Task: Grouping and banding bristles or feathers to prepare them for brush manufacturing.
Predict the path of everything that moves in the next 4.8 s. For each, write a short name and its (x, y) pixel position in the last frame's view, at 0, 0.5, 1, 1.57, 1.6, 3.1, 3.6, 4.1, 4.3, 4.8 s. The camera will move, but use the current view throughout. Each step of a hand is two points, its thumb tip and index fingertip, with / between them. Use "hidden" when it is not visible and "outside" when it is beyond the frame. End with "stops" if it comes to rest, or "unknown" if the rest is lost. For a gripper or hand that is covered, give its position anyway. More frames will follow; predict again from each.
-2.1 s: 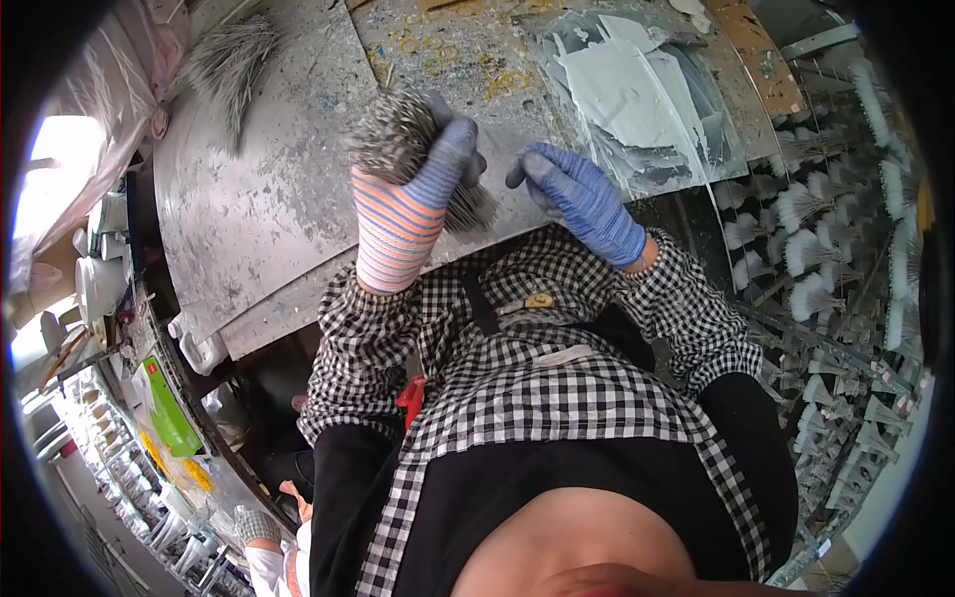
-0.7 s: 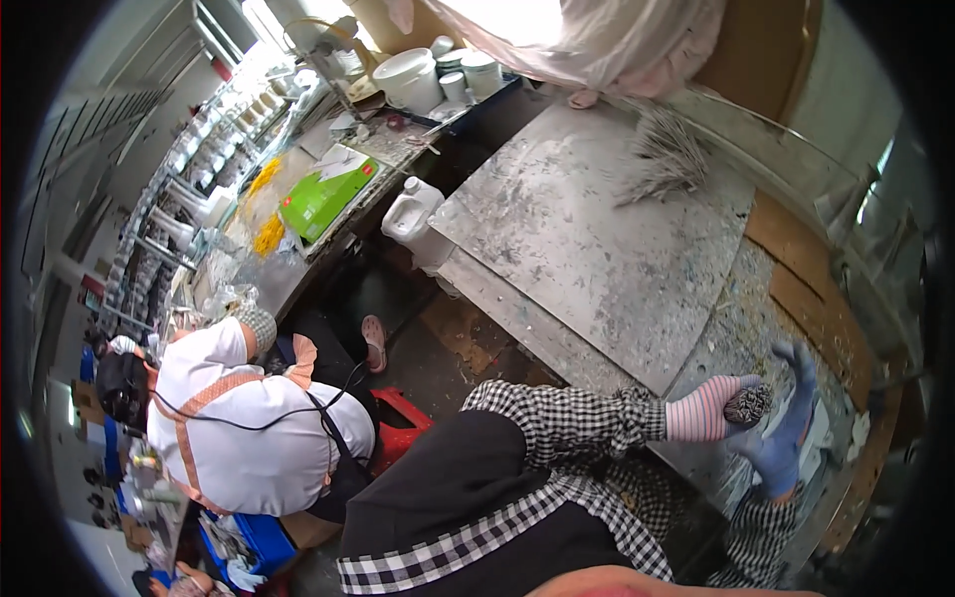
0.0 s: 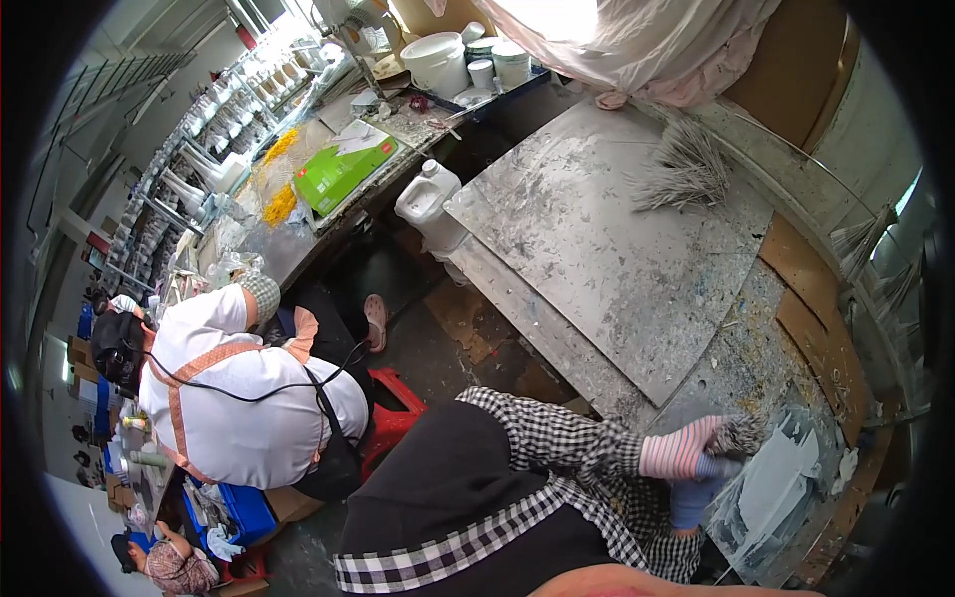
grey bristle bundle: (731, 440) (688, 532) (669, 474) (658, 469) (658, 463) (654, 466) (671, 481) (709, 431) (713, 423) (721, 401)
left hand: (730, 474)/(752, 427) (664, 424)/(680, 387) (623, 416)/(633, 407) (619, 485)/(620, 479) (626, 486)/(625, 485) (626, 494)/(641, 485) (673, 529)/(714, 502) (711, 455)/(724, 439) (692, 450)/(710, 439) (726, 433)/(733, 419)
right hand: (691, 454)/(709, 447) (625, 507)/(647, 494) (628, 498)/(624, 497) (617, 500)/(610, 494) (613, 500)/(606, 494) (601, 501)/(616, 493) (611, 499)/(638, 463) (755, 455)/(787, 418) (684, 413)/(710, 371) (704, 450)/(773, 373)

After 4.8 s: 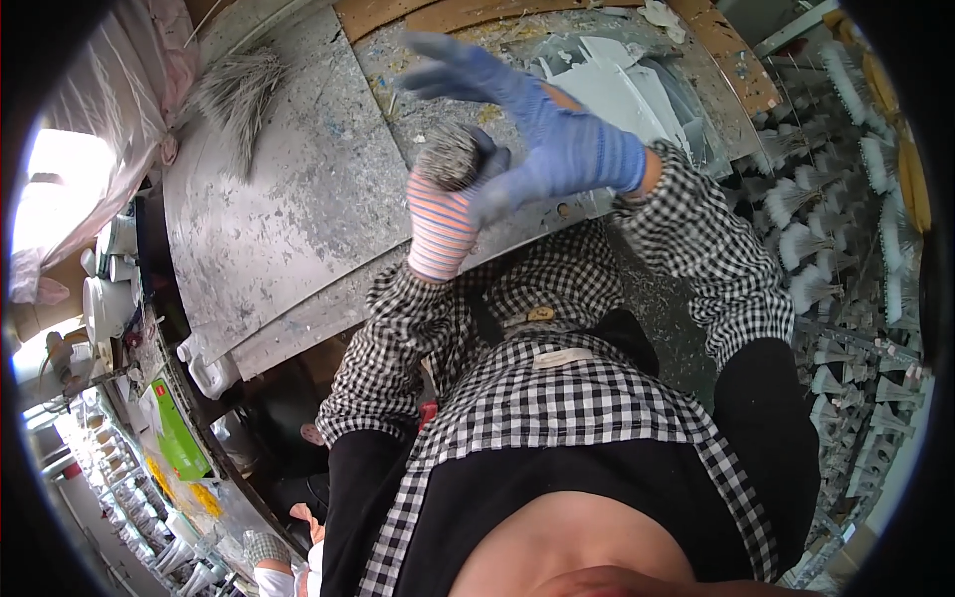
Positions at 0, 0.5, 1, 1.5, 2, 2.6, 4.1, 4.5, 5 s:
grey bristle bundle: (451, 158) (502, 169) (512, 149) (513, 142) hidden hidden hidden hidden hidden
left hand: (498, 164)/(485, 147) (569, 182)/(561, 122) (553, 131)/(537, 121) (558, 139)/(543, 118) (539, 152)/(540, 135) (639, 100)/(644, 91) (649, 94)/(659, 83) (650, 94)/(654, 84) (646, 104)/(643, 95)
right hand: (456, 238)/(391, 102) (496, 248)/(488, 207) (480, 177)/(481, 159) (484, 188)/(480, 156) (480, 199)/(476, 153) (566, 134)/(577, 98) (580, 111)/(589, 72) (580, 115)/(589, 74) (588, 125)/(599, 89)

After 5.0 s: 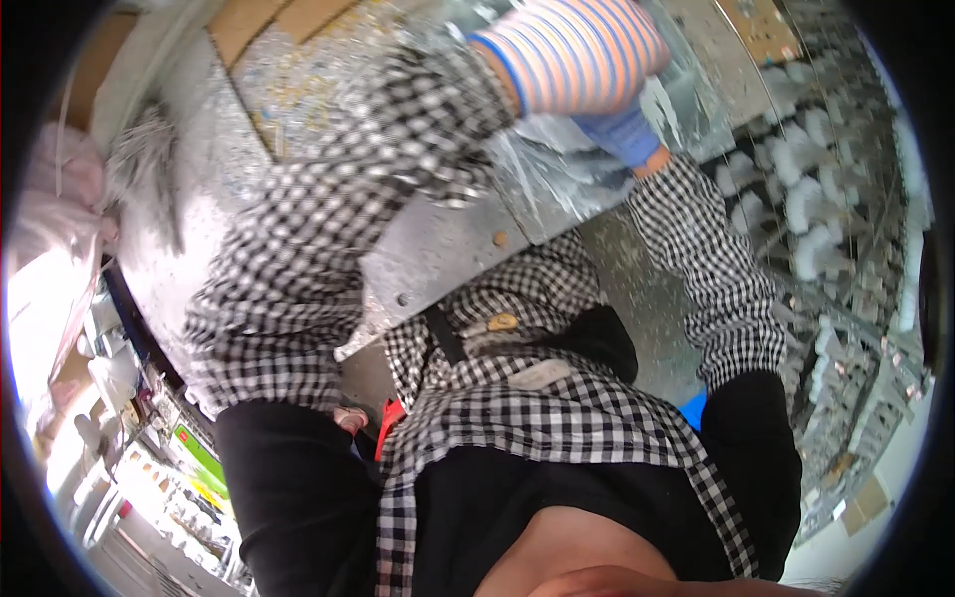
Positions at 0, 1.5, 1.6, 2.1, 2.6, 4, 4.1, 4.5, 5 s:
grey bristle bundle: hidden (219, 220) (248, 212) (325, 208) (381, 257) (434, 224) (436, 224) (440, 230) (435, 252)
yellow rubber band: hidden hidden hidden (361, 133) (378, 254) hidden hidden hidden (352, 223)
left hand: (617, 74)/(613, 59) (260, 209)/(257, 192) (285, 205)/(283, 195) (373, 209)/(372, 193) (444, 274)/(441, 234) (411, 215)/(449, 212) (406, 217)/(447, 210) (411, 219)/(445, 221) (404, 239)/(442, 194)
right hand: (544, 89)/(553, 42) (291, 161)/(294, 153) (309, 182)/(312, 181) (339, 216)/(297, 107) (363, 179)/(346, 155) (548, 213)/(543, 189) (549, 214)/(546, 195) (540, 217)/(538, 198) (548, 193)/(545, 163)

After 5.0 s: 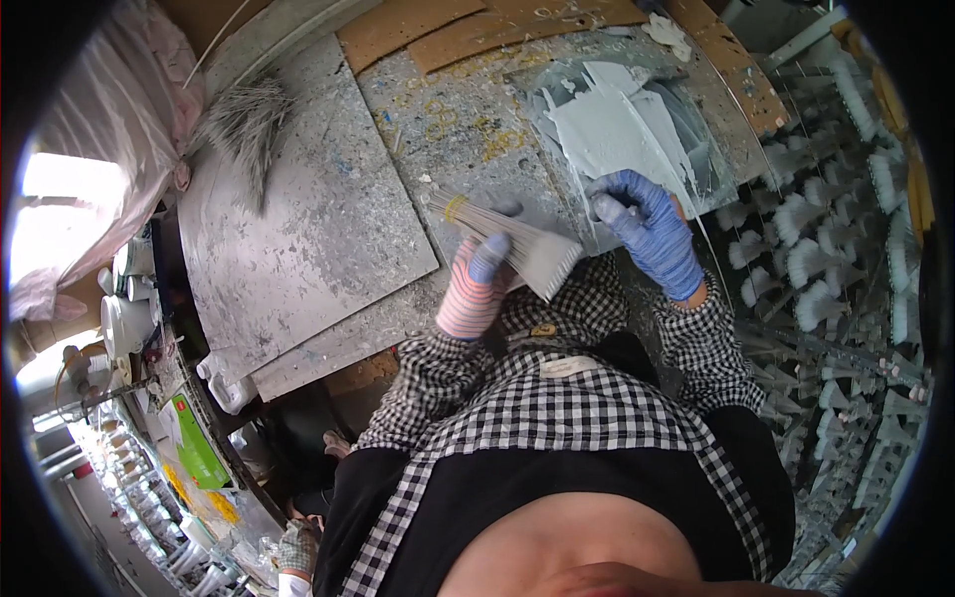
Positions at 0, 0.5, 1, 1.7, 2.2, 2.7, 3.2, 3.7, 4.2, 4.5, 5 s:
grey bristle bundle: (510, 242) (472, 227) (346, 275) (186, 155) (227, 80) (172, 74) (197, 126) (226, 66) (172, 90) (138, 120) (133, 107)
left hand: (495, 220)/(519, 205) (494, 231)/(500, 215) (381, 235)/(393, 211) (179, 145)/(182, 135) (235, 65)/(214, 64) (179, 63)/(161, 56) (206, 129)/(196, 121) (226, 81)/(217, 72) (173, 89)/(170, 106) (145, 99)/(141, 108) (136, 99)/(127, 124)
right hand: (598, 204)/(596, 187) (439, 229)/(436, 204) (290, 261)/(272, 236) (253, 23)/(247, 16) (275, 31)/(284, 22) (266, 13)/(278, 3) (192, 118)/(171, 89) outside unknown

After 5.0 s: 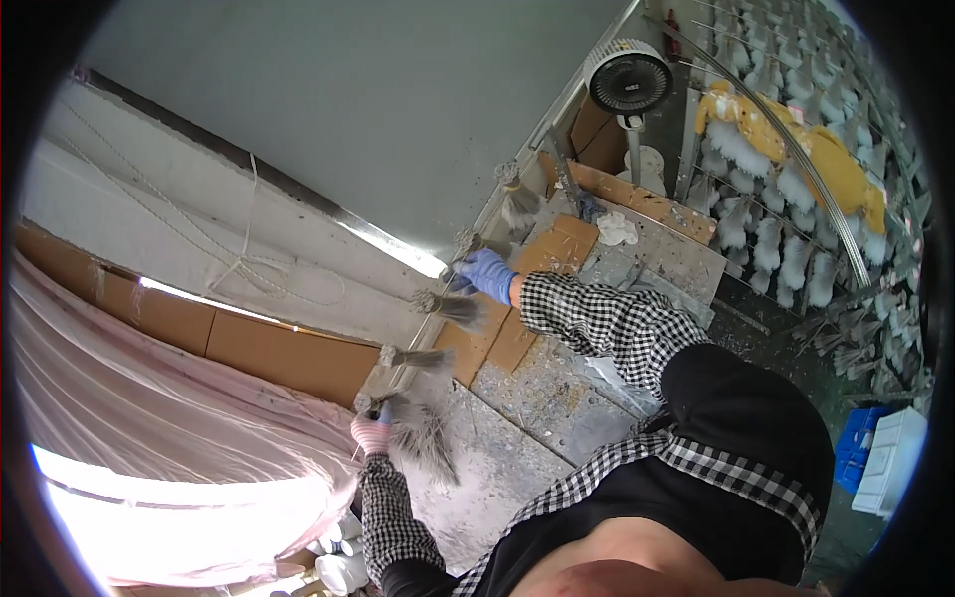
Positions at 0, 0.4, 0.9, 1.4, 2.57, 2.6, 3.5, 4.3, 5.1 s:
grey bristle bundle: (382, 406) (350, 432) (415, 244) (596, 127) hidden hidden hidden hidden hidden
metal rod with bristle bundles: (433, 303) (419, 293) (494, 165) (712, 134) hidden hidden hidden hidden hidden
left hand: (387, 400)/(377, 418) (368, 433)/(357, 433) (413, 256)/(413, 255) (573, 138)/(574, 132) unknown
right hand: (452, 265)/(448, 271) (465, 276)/(462, 283) (544, 153)/(545, 157) (771, 132)/(771, 138) unknown

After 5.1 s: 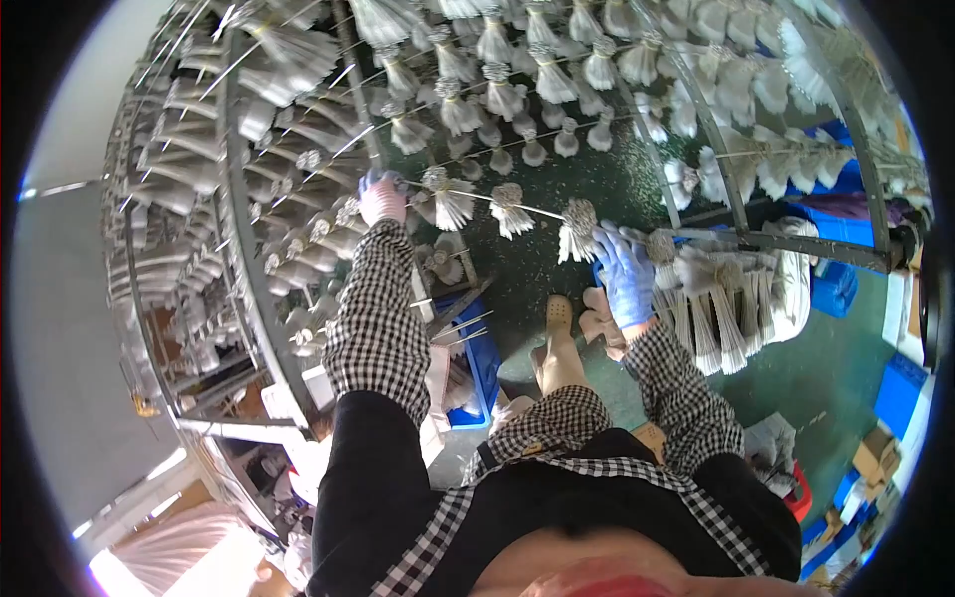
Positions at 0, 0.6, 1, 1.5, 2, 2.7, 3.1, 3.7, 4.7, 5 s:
grey bristle bundle: (446, 199) (442, 184) (440, 178) (441, 173) (443, 171) hidden hidden hidden hidden hidden
metal rod with bristle bundles: (564, 219) (552, 160) (548, 136) (548, 130) (551, 128) hidden hidden hidden hidden hidden
left hand: (402, 197)/(395, 178) (393, 194)/(384, 189) (392, 191)/(380, 189) (398, 187)/(382, 187) (467, 225)/(458, 209) (496, 462)/(491, 454) (495, 521)/(493, 515) (438, 527)/(435, 523) (358, 530)/(357, 527) (324, 512)/(323, 509)
right hand: (623, 244)/(622, 230) (607, 156)/(598, 153) (599, 127)/(590, 124) (597, 118)/(587, 119) (594, 123)/(589, 123) (593, 347)/(592, 344) (478, 439)/(479, 430) (385, 511)/(386, 504) (263, 503)/(262, 497) (177, 456)/(174, 447)

